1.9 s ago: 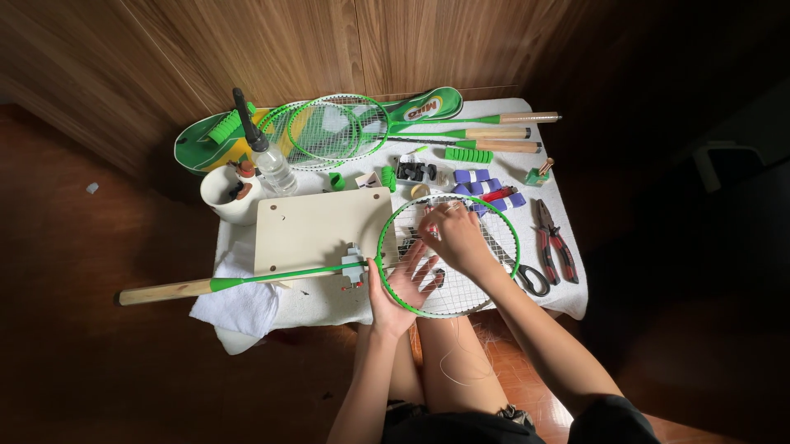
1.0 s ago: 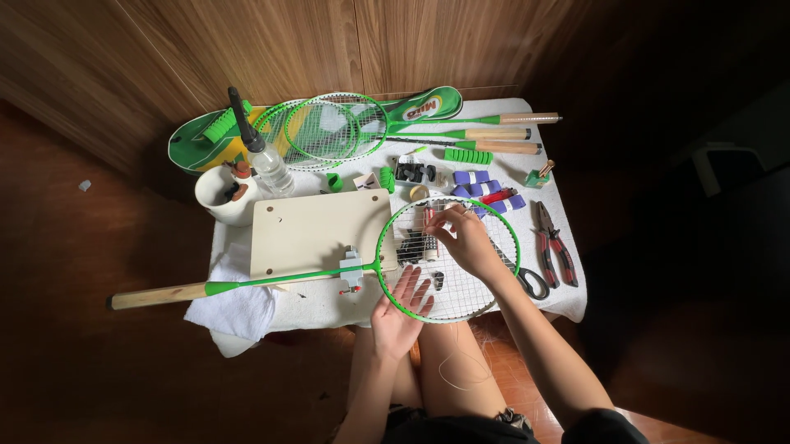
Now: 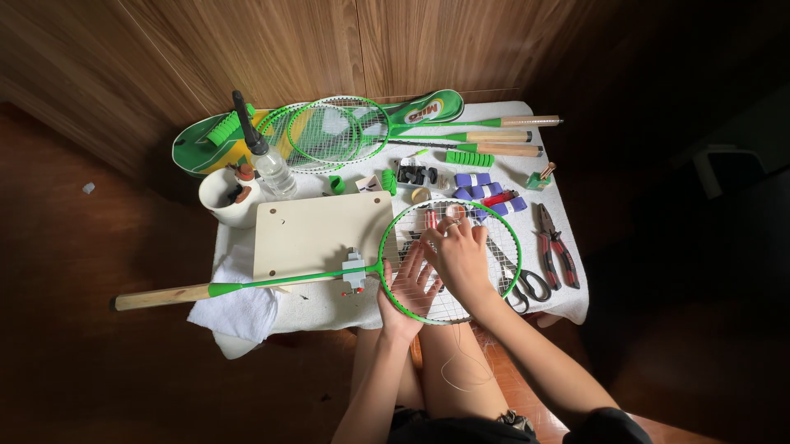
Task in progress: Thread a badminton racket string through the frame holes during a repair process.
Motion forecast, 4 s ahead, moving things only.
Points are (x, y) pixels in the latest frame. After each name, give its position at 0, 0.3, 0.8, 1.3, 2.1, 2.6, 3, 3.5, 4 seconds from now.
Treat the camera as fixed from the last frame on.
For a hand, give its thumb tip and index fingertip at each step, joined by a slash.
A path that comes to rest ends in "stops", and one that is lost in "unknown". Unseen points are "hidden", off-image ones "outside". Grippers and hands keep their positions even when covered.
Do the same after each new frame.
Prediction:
thin white racket string: (426, 239) (425, 237) (425, 230) (424, 231) (428, 220) (428, 214) (428, 216) (430, 207) (431, 204)
left hand: (386, 262)/(416, 245) (390, 260)/(418, 242) (401, 255)/(424, 238) (399, 255)/(421, 238) (390, 243)/(424, 227) (394, 239)/(428, 221) (394, 237)/(428, 219) (391, 232)/(425, 214) (394, 226)/(429, 212)
right hand: (426, 248)/(428, 240) (424, 244)/(428, 237) (423, 233)/(424, 228) (423, 240)/(425, 234) (429, 224)/(428, 218) (424, 220)/(436, 213) (427, 227)/(434, 213) (432, 212)/(430, 201) (431, 206)/(432, 202)

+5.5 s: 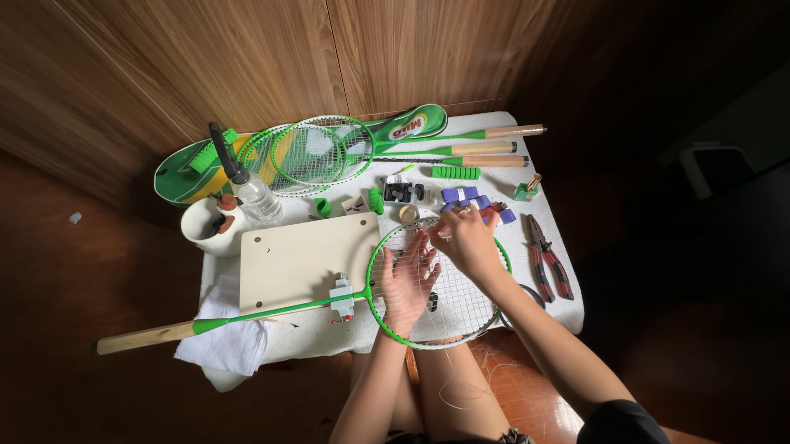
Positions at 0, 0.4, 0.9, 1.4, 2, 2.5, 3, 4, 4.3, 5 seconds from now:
thin white racket string: (431, 234) (427, 238) (426, 238) (425, 232) (426, 223) (436, 223) (446, 233) (447, 244) (446, 245) (433, 233)
left hand: (385, 248)/(421, 234) (385, 250)/(421, 234) (386, 248)/(422, 233) (395, 266)/(424, 256) (343, 369)/(369, 348) (390, 363)/(405, 388) (362, 360)/(375, 379) (374, 263)/(390, 279) (378, 241)/(392, 254) (408, 224)/(407, 221)
right hand: (432, 235)/(444, 229) (431, 237)/(442, 234) (425, 241)/(440, 232) (424, 234)/(435, 231) (427, 229)/(426, 213) (434, 226)/(439, 222) (454, 238)/(450, 229) (449, 253)/(452, 240) (449, 250)/(453, 238) (434, 235)/(437, 229)

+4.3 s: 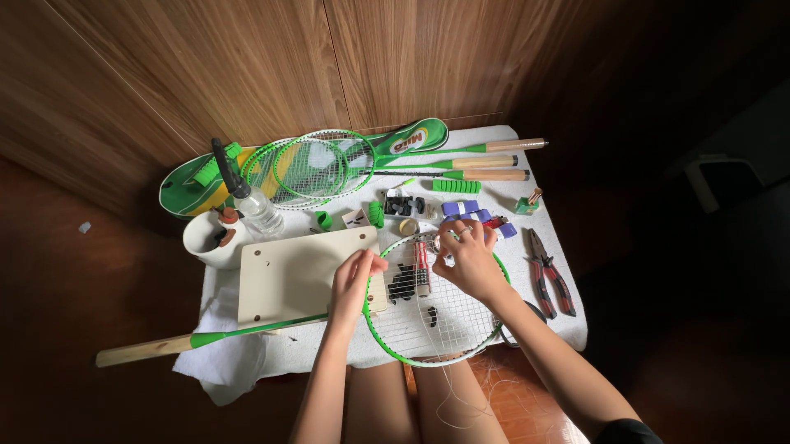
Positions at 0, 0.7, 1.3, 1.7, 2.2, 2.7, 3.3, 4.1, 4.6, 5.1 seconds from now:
thin white racket string: (437, 257) (423, 245) (418, 250) (420, 242) (412, 223) (438, 208) (596, 139) (416, 229) (572, 161) (423, 214)
left hand: (368, 253)/(382, 266) (400, 236)/(399, 233) (402, 237)/(399, 235) (403, 236)/(403, 231) (411, 218)/(408, 215) (369, 267)/(364, 260) (365, 275)/(366, 278) stops
right hand: (440, 262)/(443, 250) (424, 247)/(427, 241) (422, 252)/(435, 249) (424, 245)/(431, 242) (417, 234)/(424, 213) (454, 188)/(450, 196) (761, 28)/(717, 49) (413, 235)/(418, 232) (570, 158)/(584, 145) (424, 216)/(421, 211)

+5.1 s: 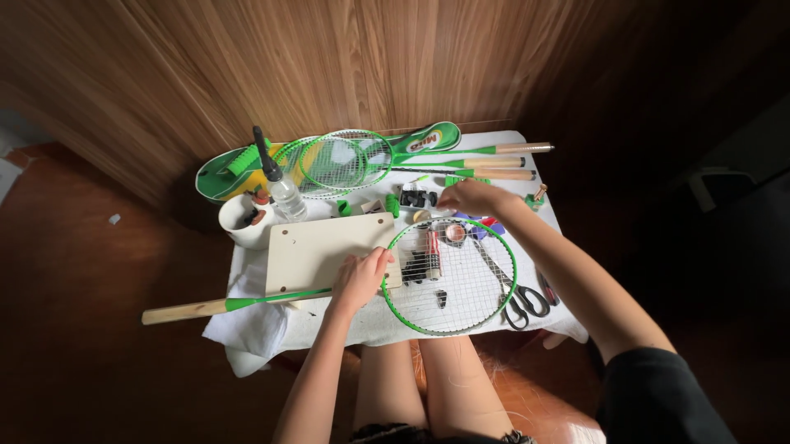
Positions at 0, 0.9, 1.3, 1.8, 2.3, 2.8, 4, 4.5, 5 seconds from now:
thin white racket string: (439, 205) (444, 211) (545, 154) (444, 200) (471, 175) (428, 207) (501, 154) (560, 164) (550, 176)
right hand: (441, 206)/(438, 202) (444, 212)/(444, 211) (547, 139)/(552, 148) (446, 199)/(438, 201) (467, 184)/(476, 164) (429, 213)/(427, 202) (501, 158)/(503, 154) (429, 220)/(424, 215) (453, 189)/(450, 172)

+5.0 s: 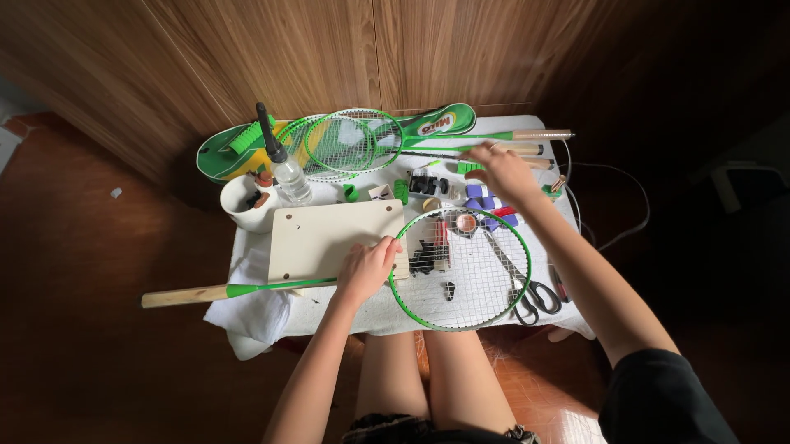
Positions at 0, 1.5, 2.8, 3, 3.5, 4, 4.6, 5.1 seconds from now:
thin white racket string: (570, 166) (459, 182) (453, 186) (455, 172) (443, 165) (444, 175) (442, 175) (432, 181)
left hand: (395, 245)/(395, 249) (388, 244)/(389, 248) (435, 279)/(442, 272) (434, 279)/(446, 270) (438, 272)/(444, 264) (437, 270)/(444, 259) (438, 259)/(444, 241) (404, 228)/(402, 213)
right hand: (466, 176)/(465, 158) (458, 180)/(454, 185) (456, 178)/(451, 186) (459, 166)/(453, 174) (446, 164)/(442, 174) (450, 167)/(441, 181) (449, 168)/(438, 180) (435, 171)/(432, 189)

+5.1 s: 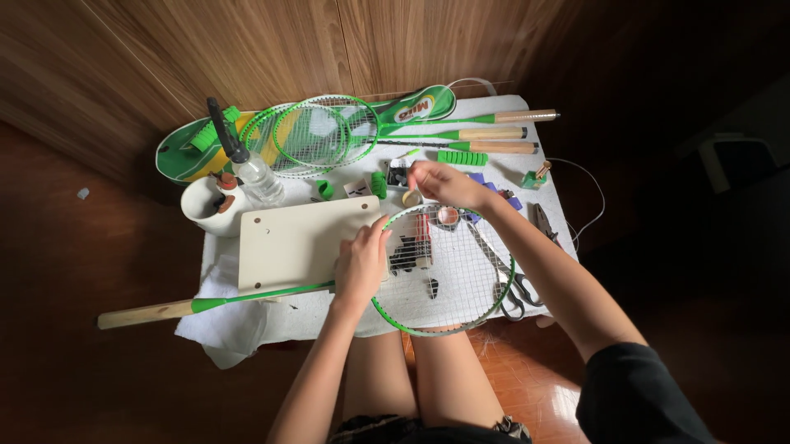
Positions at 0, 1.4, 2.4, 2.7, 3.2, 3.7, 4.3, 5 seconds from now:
thin white racket string: (412, 180) (427, 162) (426, 161) (425, 161) (425, 162) (420, 130) (416, 244) (421, 248)
left hand: (385, 233)/(382, 216) (418, 301)/(435, 296) (409, 265)/(425, 257) (413, 262)/(426, 254) (415, 248)/(425, 239) (410, 231)/(410, 220) (414, 248)/(409, 229) (405, 262)/(408, 257)
right hand: (415, 168)/(414, 188) (431, 155)/(429, 172) (430, 155)/(428, 173) (428, 156)/(427, 173) (428, 157)/(427, 173) (433, 171)/(432, 155) (430, 262)/(417, 242) (430, 248)/(426, 245)

